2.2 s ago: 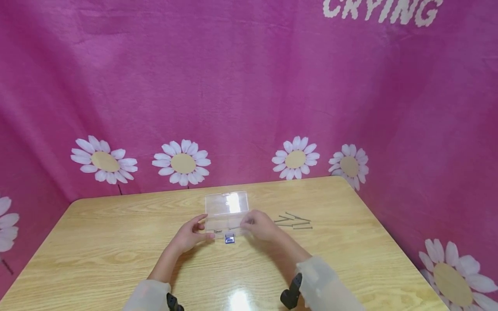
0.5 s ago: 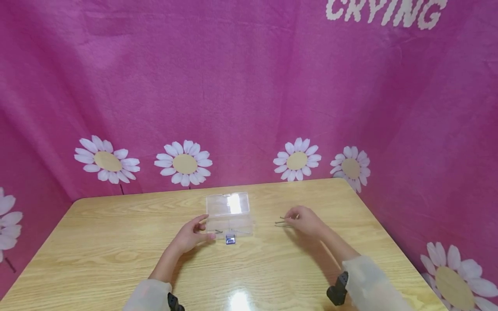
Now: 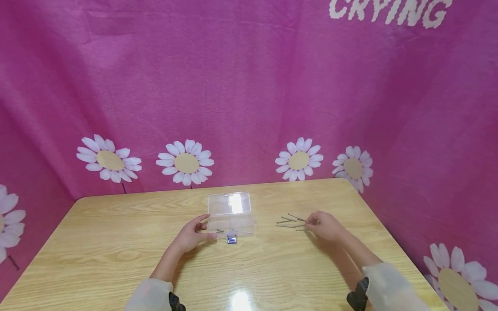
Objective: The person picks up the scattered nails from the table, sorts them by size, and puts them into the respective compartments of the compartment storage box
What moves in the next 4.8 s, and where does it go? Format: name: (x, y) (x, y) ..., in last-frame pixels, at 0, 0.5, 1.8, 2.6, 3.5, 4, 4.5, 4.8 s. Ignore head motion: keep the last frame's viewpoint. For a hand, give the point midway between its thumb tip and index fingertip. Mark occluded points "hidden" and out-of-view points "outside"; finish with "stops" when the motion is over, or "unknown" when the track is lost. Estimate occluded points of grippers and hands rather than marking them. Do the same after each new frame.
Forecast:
long metal nail: (302, 230) (304, 230) (303, 226) (290, 218) (269, 220) (258, 222) (247, 224) (242, 225)
right hand: (306, 223) (312, 227) (313, 221) (298, 217) (279, 218) (268, 219) (257, 223) (252, 223)

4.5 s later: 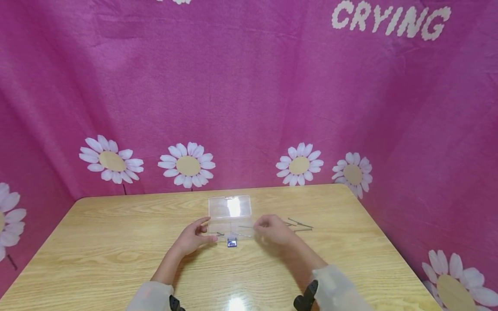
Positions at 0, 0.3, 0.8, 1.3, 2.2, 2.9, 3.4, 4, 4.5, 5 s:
right hand: (257, 226) (253, 226) (252, 227) (252, 227) (263, 224) (281, 223) (292, 224) (306, 225) (310, 226) (312, 226)

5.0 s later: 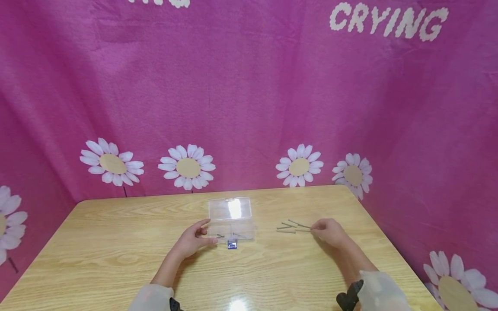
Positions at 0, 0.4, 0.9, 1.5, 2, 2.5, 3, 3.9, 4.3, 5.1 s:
long metal nail: (303, 231) (303, 230) (303, 228) (297, 227) (289, 227) (280, 227) (273, 227) (257, 228) (250, 230) (243, 233)
right hand: (312, 228) (312, 229) (311, 227) (306, 225) (298, 225) (289, 226) (283, 225) (267, 228) (260, 228) (254, 228)

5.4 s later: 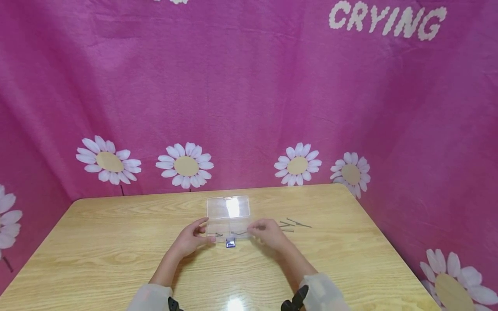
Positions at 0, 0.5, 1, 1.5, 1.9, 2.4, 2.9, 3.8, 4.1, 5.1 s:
long metal nail: (287, 231) (287, 231) (287, 231) (287, 231) (287, 231) (287, 231) (284, 231) (284, 231) (282, 227) (274, 225)
right hand: (251, 227) (253, 226) (267, 224) (282, 223) (287, 224) (292, 226) (294, 227) (292, 226) (291, 224) (283, 221)

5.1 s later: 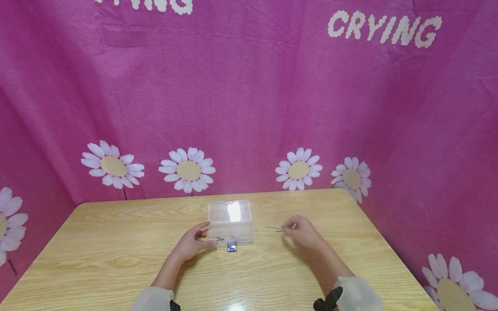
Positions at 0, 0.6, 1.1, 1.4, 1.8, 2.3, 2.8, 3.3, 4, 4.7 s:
long metal nail: (275, 228) (267, 226) (259, 226) (254, 227) (248, 230) (242, 232) (239, 232) (240, 233) stops
right hand: (284, 225) (277, 224) (270, 224) (266, 225) (259, 227) (253, 228) (250, 230) (250, 230) (250, 231) (263, 228)

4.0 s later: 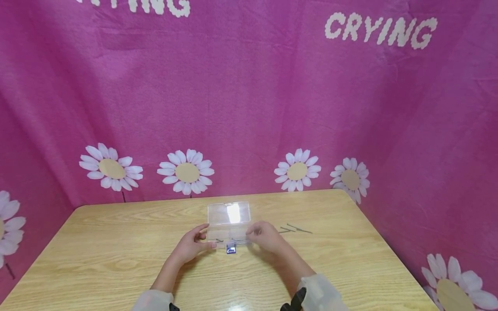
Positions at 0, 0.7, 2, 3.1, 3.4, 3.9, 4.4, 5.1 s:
long metal nail: (304, 231) (304, 231) (304, 231) (303, 230) (302, 230) (299, 225) (289, 223) (275, 222)
right hand: (250, 233) (262, 229) (304, 226) (305, 227) (305, 226) (302, 222) (292, 220) (278, 218)

